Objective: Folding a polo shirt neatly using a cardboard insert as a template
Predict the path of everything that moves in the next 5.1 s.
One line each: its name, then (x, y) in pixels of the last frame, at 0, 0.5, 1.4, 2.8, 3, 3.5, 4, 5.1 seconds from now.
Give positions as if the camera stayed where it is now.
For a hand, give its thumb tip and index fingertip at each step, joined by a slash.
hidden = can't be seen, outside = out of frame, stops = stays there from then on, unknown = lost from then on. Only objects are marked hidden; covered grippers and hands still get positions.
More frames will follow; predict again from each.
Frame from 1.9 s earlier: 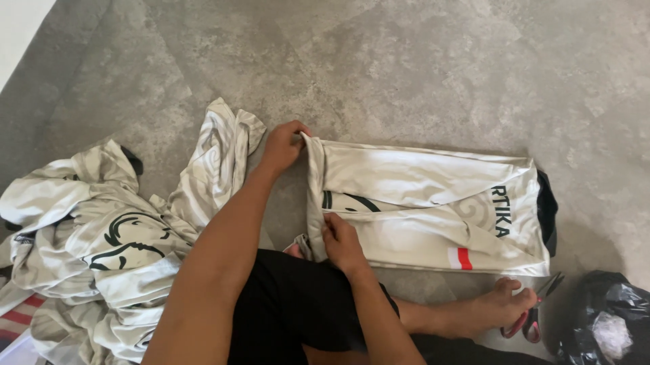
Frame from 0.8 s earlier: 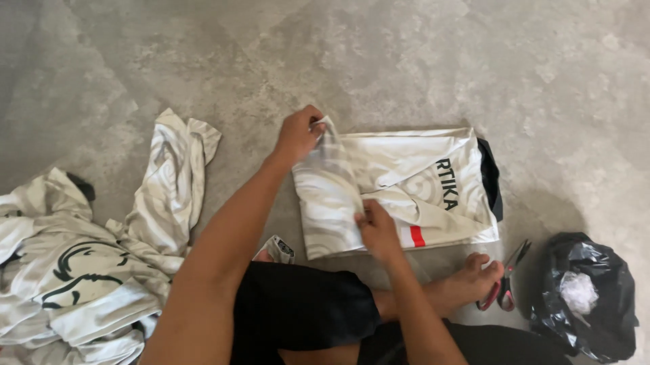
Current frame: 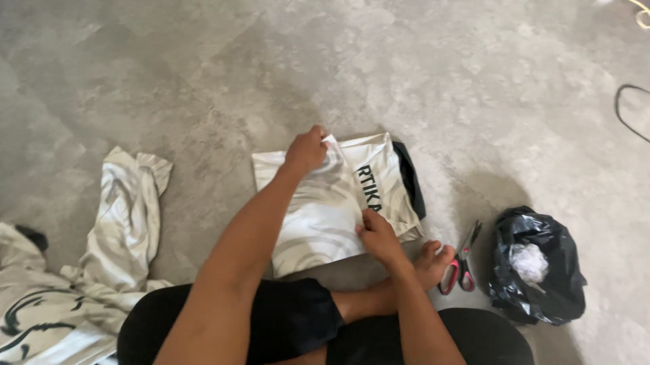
white patterned polo shirt with black collar: (337, 203) (309, 205) (316, 203) stops
left hand: (325, 142)/(322, 137) (301, 149)/(299, 147) (350, 140)/(346, 136) (364, 149)/(361, 148) (366, 148)/(361, 145) (374, 149)/(369, 140) (379, 185)/(381, 183) (364, 141)/(358, 137)
right hand: (360, 228)/(357, 220) (333, 234)/(332, 228) (372, 225)/(373, 221) (362, 223)/(368, 201) (365, 221)/(370, 200) (372, 223)/(381, 208) (373, 223)/(382, 210) (379, 222)/(383, 222)

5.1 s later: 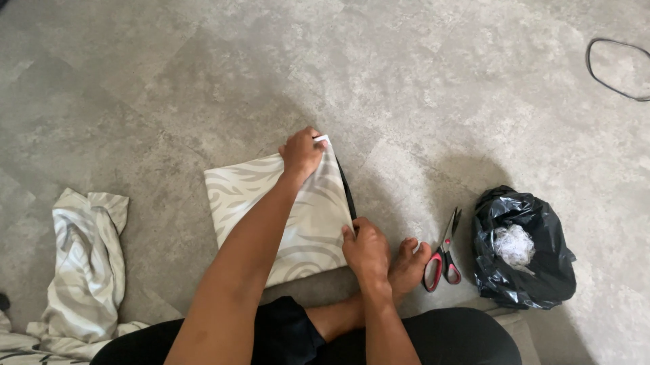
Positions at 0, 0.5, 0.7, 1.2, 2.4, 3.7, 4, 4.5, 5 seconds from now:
white patterned polo shirt with black collar: (286, 215) (287, 214) (288, 217) (287, 214) (276, 206) (282, 217) (284, 219) (268, 212) (265, 211)
left hand: (325, 142)/(319, 138) (321, 147)/(314, 140) (333, 163)/(324, 146) (325, 144)/(320, 138) (340, 214)/(330, 172) (321, 242)/(318, 227) (296, 236)/(297, 227) (253, 223)/(259, 223) (236, 218)/(243, 220)
right hand: (347, 229)/(353, 227) (343, 235)/(357, 228) (343, 240)/(357, 237) (345, 232)/(351, 229) (340, 236)/(350, 230) (367, 221)/(368, 220) (374, 230)/(372, 202) (366, 230)/(340, 206) (344, 224)/(350, 212)

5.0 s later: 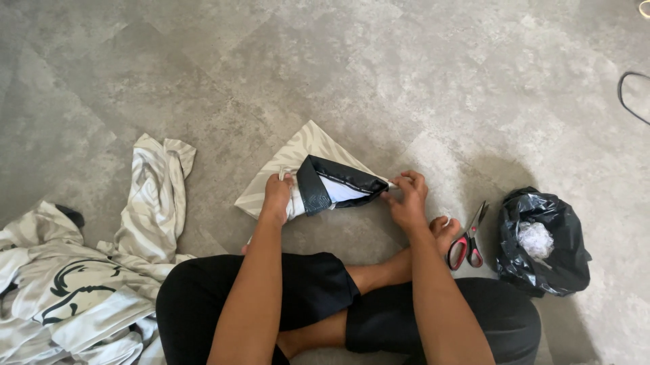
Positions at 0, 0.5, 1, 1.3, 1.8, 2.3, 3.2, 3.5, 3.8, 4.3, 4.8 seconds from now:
white patterned polo shirt with black collar: (315, 174) (341, 198) (336, 209) (336, 204) (335, 201) (341, 192) (339, 188) (338, 189) (338, 192) (340, 184) (344, 180)
left hand: (290, 176)/(294, 180) (293, 180)/(294, 183) (285, 172)/(287, 173) (286, 170)/(292, 174) (295, 167)/(288, 170) (297, 189)/(283, 180) (296, 193)/(276, 176) (285, 185)/(268, 169) (286, 198)/(270, 178) (294, 197)/(272, 175) (290, 192)/(274, 178)
right hand: (382, 196)/(390, 186) (401, 188)/(403, 191) (387, 180)/(389, 179) (393, 175)/(391, 183) (388, 179)/(397, 180) (380, 203)/(402, 177) (371, 200)/(407, 167) (386, 198)/(411, 178) (376, 212)/(407, 181) (373, 216)/(403, 178) (382, 208)/(400, 178)

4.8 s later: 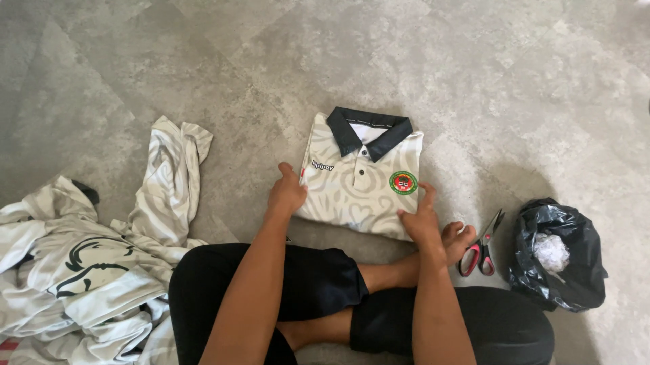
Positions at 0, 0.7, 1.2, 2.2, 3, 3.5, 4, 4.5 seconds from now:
left hand: (305, 187)/(290, 171) (317, 178)/(308, 161) (339, 188)/(315, 158) (313, 159)/(294, 154) (315, 138)/(308, 143) (310, 135)/(311, 138) (316, 131)/(317, 129) (316, 130)/(316, 129)
right hand: (398, 209)/(419, 181) (393, 198)/(405, 182) (371, 197)/(388, 175) (400, 185)/(417, 174) (411, 162)/(414, 160) (410, 148)/(410, 162) (409, 146)/(409, 150) (412, 146)/(418, 142)

